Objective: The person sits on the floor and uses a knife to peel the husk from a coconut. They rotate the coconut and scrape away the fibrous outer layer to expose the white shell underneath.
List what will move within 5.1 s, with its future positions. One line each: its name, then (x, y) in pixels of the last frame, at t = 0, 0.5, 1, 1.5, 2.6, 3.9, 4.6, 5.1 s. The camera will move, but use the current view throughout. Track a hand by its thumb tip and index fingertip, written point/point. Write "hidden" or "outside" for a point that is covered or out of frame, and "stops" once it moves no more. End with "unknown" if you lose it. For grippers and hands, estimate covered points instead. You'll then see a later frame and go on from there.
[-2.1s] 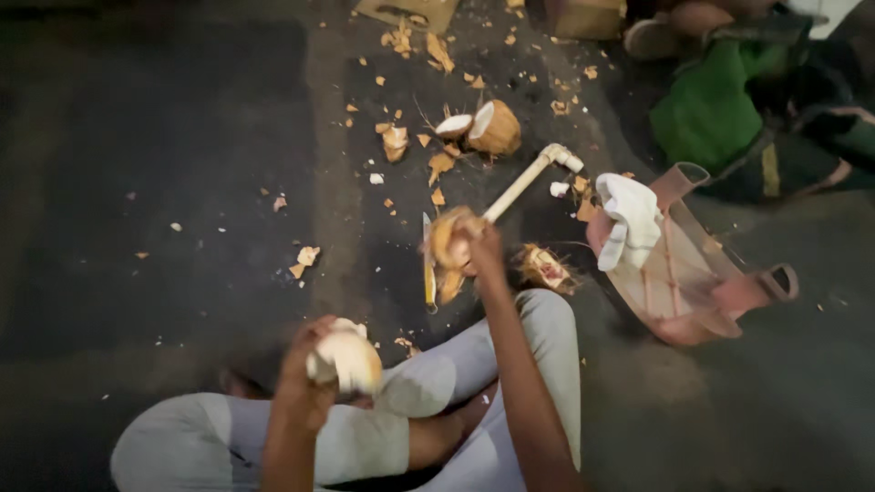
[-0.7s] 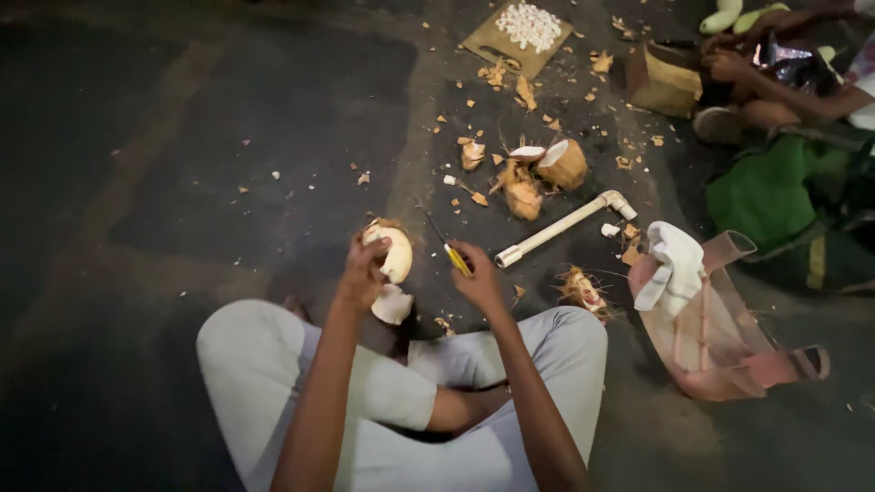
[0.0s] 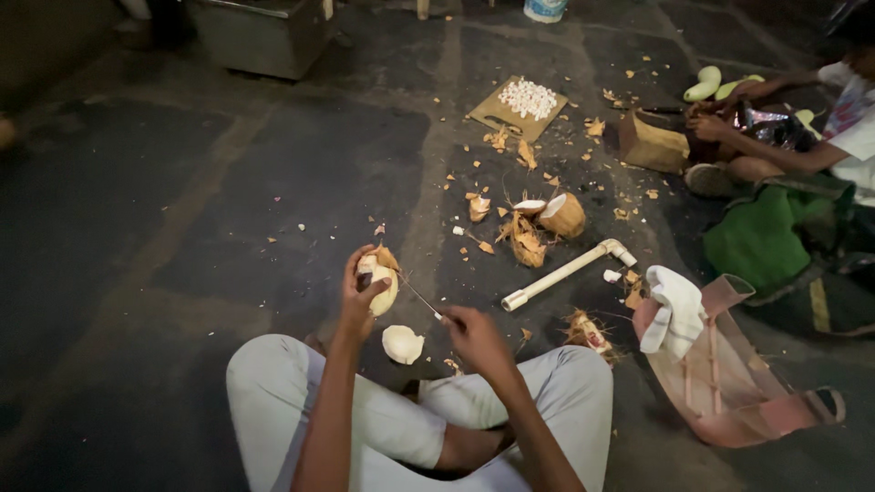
partly peeled coconut piece: (379, 279) (374, 278) (384, 285) (384, 282) (389, 290) (377, 299) (415, 315) (373, 275)
yellow-handled knife: (431, 309) (413, 310) (439, 306) (439, 302) (448, 312) (438, 324) (493, 330) (441, 300)
left hand: (388, 283)/(371, 248) (384, 278)/(361, 247) (394, 291)/(383, 250) (395, 284)/(378, 250) (399, 299)/(392, 255) (387, 312)/(388, 266) (419, 323)/(422, 276) (371, 270)/(345, 245)
right hand: (445, 320)/(442, 309) (420, 325)/(417, 310) (455, 315)/(448, 307) (452, 310)/(446, 303) (459, 320)/(452, 311) (454, 335)/(444, 329) (500, 330)/(491, 325) (456, 310)/(451, 300)

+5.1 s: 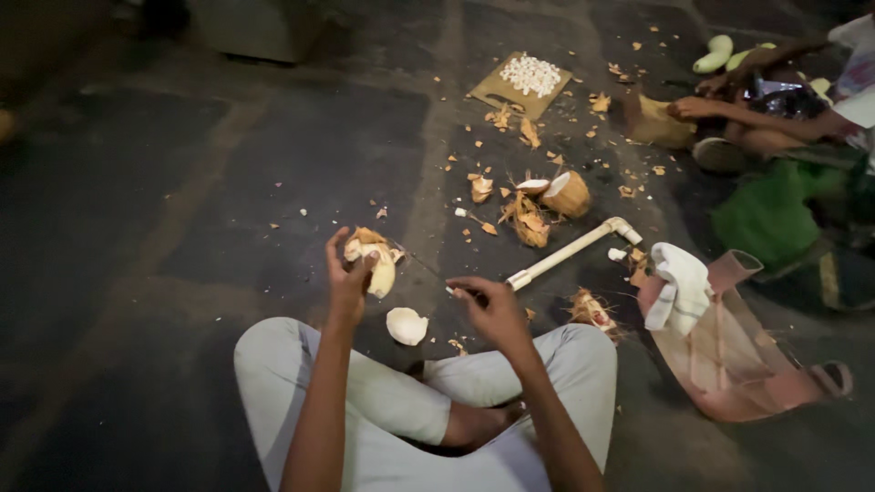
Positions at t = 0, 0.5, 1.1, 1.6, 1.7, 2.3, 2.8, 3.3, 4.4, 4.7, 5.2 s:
partly peeled coconut piece: (373, 261) (380, 264) (383, 263) (377, 266) (377, 265) (388, 270) (393, 278) (385, 261) (397, 275) (398, 283) (408, 321)
yellow-handled knife: (443, 283) (437, 286) (422, 284) (416, 295) (419, 292) (446, 291) (461, 294) (425, 288) (449, 285) (452, 292) (457, 295)
left hand: (371, 256)/(344, 232) (391, 261)/(366, 236) (396, 265)/(365, 236) (397, 264)/(366, 233) (395, 266)/(367, 233) (401, 276)/(384, 238) (403, 282)/(392, 243) (400, 262)/(373, 233) (401, 275)/(383, 240) (396, 276)/(392, 256) (396, 276)/(400, 280)
right hand: (458, 292)/(453, 282) (451, 296)/(445, 285) (437, 302)/(429, 287) (425, 306)/(423, 296) (431, 303)/(427, 294) (459, 295)/(450, 287) (471, 295)/(463, 289) (434, 298)/(430, 286) (460, 293)/(452, 282) (461, 296)/(450, 286) (444, 302)/(443, 292)

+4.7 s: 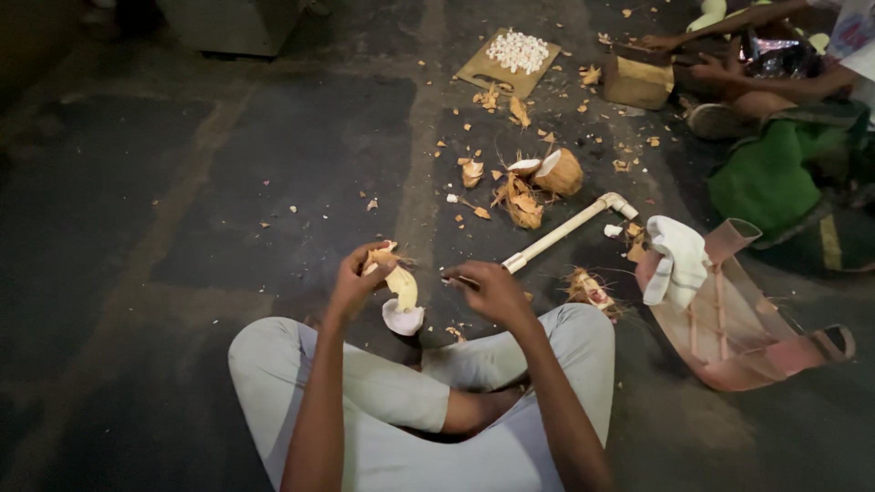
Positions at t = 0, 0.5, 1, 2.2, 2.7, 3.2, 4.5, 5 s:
partly peeled coconut piece: (392, 272) (406, 309) (441, 328) (439, 279) (413, 288) (407, 292) (427, 295) (436, 307)
yellow-handled knife: (446, 279) (453, 281) (458, 283) (470, 229) (460, 233) (464, 233) (481, 254) (470, 289)
left hand: (390, 265)/(386, 244) (393, 264)/(397, 268) (398, 291)/(392, 287) (424, 263)/(429, 274) (400, 261)/(406, 270) (393, 262)/(399, 267) (410, 263)/(408, 271) (417, 267)/(416, 278)
right hand: (456, 282)/(444, 273) (439, 288)/(438, 279) (461, 295)/(462, 289) (446, 279)/(448, 263) (407, 319)/(409, 274) (396, 311)/(402, 276) (527, 242)/(560, 226) (531, 254)/(524, 283)

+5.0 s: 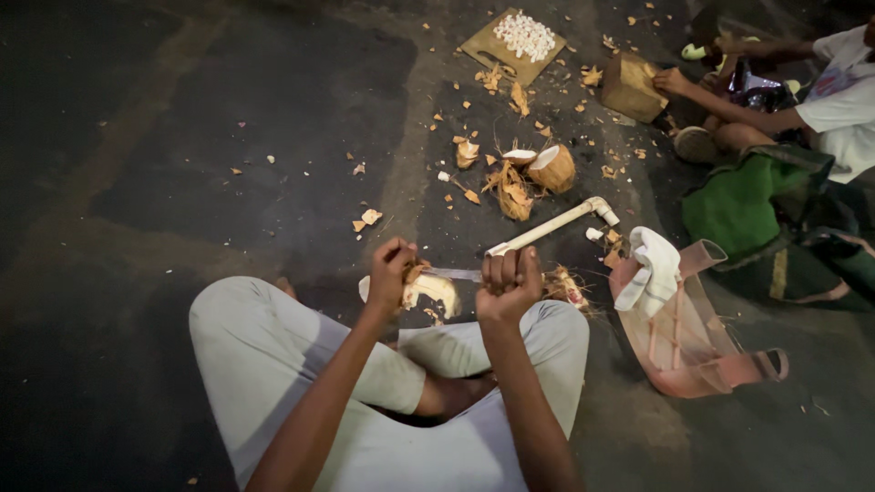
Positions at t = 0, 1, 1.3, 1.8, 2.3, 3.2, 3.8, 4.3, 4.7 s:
partly peeled coconut piece: (428, 288) (447, 254) (430, 249) (437, 254) (451, 258) (424, 252) (443, 254) (447, 257) (430, 247)
yellow-handled knife: (469, 276) (499, 269) (478, 267) (493, 275) (515, 273) (465, 274) (505, 271) (510, 265) (478, 262)
left hand: (412, 245)/(409, 257) (455, 258)/(432, 229) (438, 247)/(418, 225) (452, 258)/(426, 225) (465, 268)/(444, 230) (419, 242)/(407, 222) (453, 259)/(429, 226) (457, 265)/(433, 228) (427, 242)/(414, 219)
right hand: (536, 249)/(523, 277) (571, 268)/(540, 290) (542, 277)/(517, 298) (564, 270)/(541, 292) (598, 252)/(573, 280) (514, 284)/(494, 300) (571, 251)/(551, 274) (584, 229)/(562, 256) (532, 256)/(514, 277)

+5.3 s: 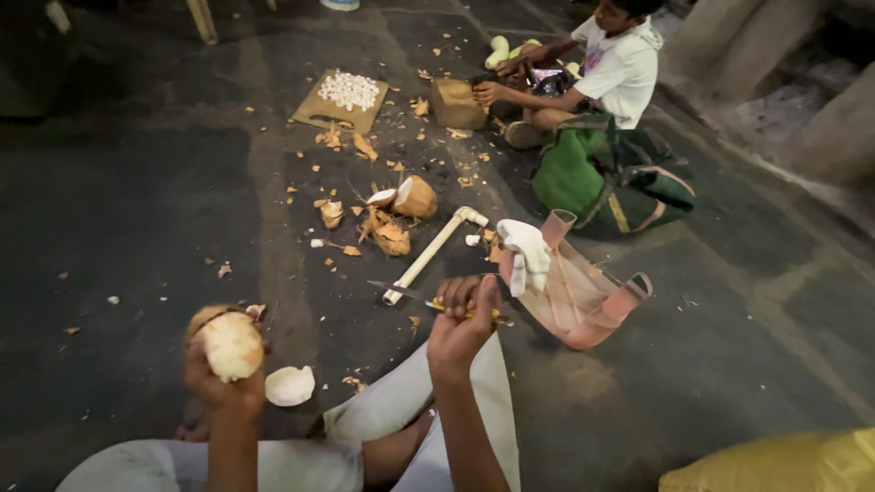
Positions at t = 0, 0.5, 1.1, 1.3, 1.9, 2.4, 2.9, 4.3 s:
partly peeled coconut piece: (227, 342) (304, 342) (346, 343) (345, 330) (345, 323) (344, 319) (352, 320) (361, 327)
yellow-handled knife: (425, 301) (422, 305) (413, 310) (435, 297) (367, 306) (361, 309) (362, 296) (365, 305)
left hand: (197, 339)/(224, 313) (310, 333)/(294, 316) (343, 336)/(347, 322) (343, 322)/(338, 313) (351, 316)/(334, 309) (351, 313)/(334, 309) (353, 315)/(344, 306) (368, 318)/(355, 315)
right hand: (492, 281)/(472, 307) (451, 275)/(441, 297) (439, 271)/(432, 293) (450, 276)/(437, 291) (386, 283)/(395, 305) (360, 303)/(359, 304) (370, 286)/(386, 300) (375, 295)/(388, 308)

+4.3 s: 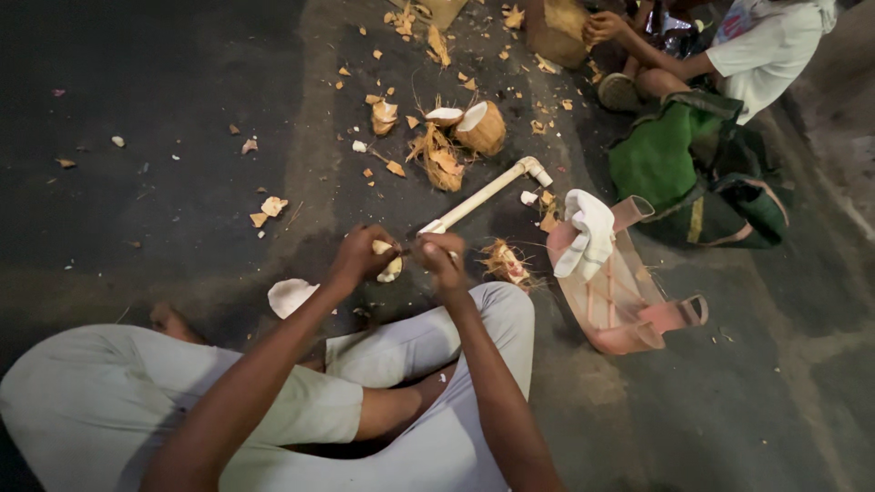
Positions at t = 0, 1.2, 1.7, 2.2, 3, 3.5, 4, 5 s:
partly peeled coconut piece: (387, 260) (392, 257) (387, 263) (381, 265) (383, 269) (389, 271) (393, 282) (378, 295)
yellow-handled knife: (412, 251) (417, 255) (419, 251) (404, 244) (396, 240) (401, 251) (404, 263) (409, 266)
left hand: (397, 253)/(384, 244) (392, 254)/(389, 237) (397, 248)/(384, 236) (387, 247)/(375, 242) (389, 249)/(383, 237) (388, 253)/(381, 255) (378, 305)/(392, 278) (366, 303)/(385, 282)
right hand: (428, 245)/(435, 262) (448, 234)/(449, 256) (440, 229)/(442, 244) (415, 229)/(421, 241) (386, 233)/(384, 243) (414, 230)/(411, 241) (407, 250)/(413, 259) (438, 229)/(440, 246)

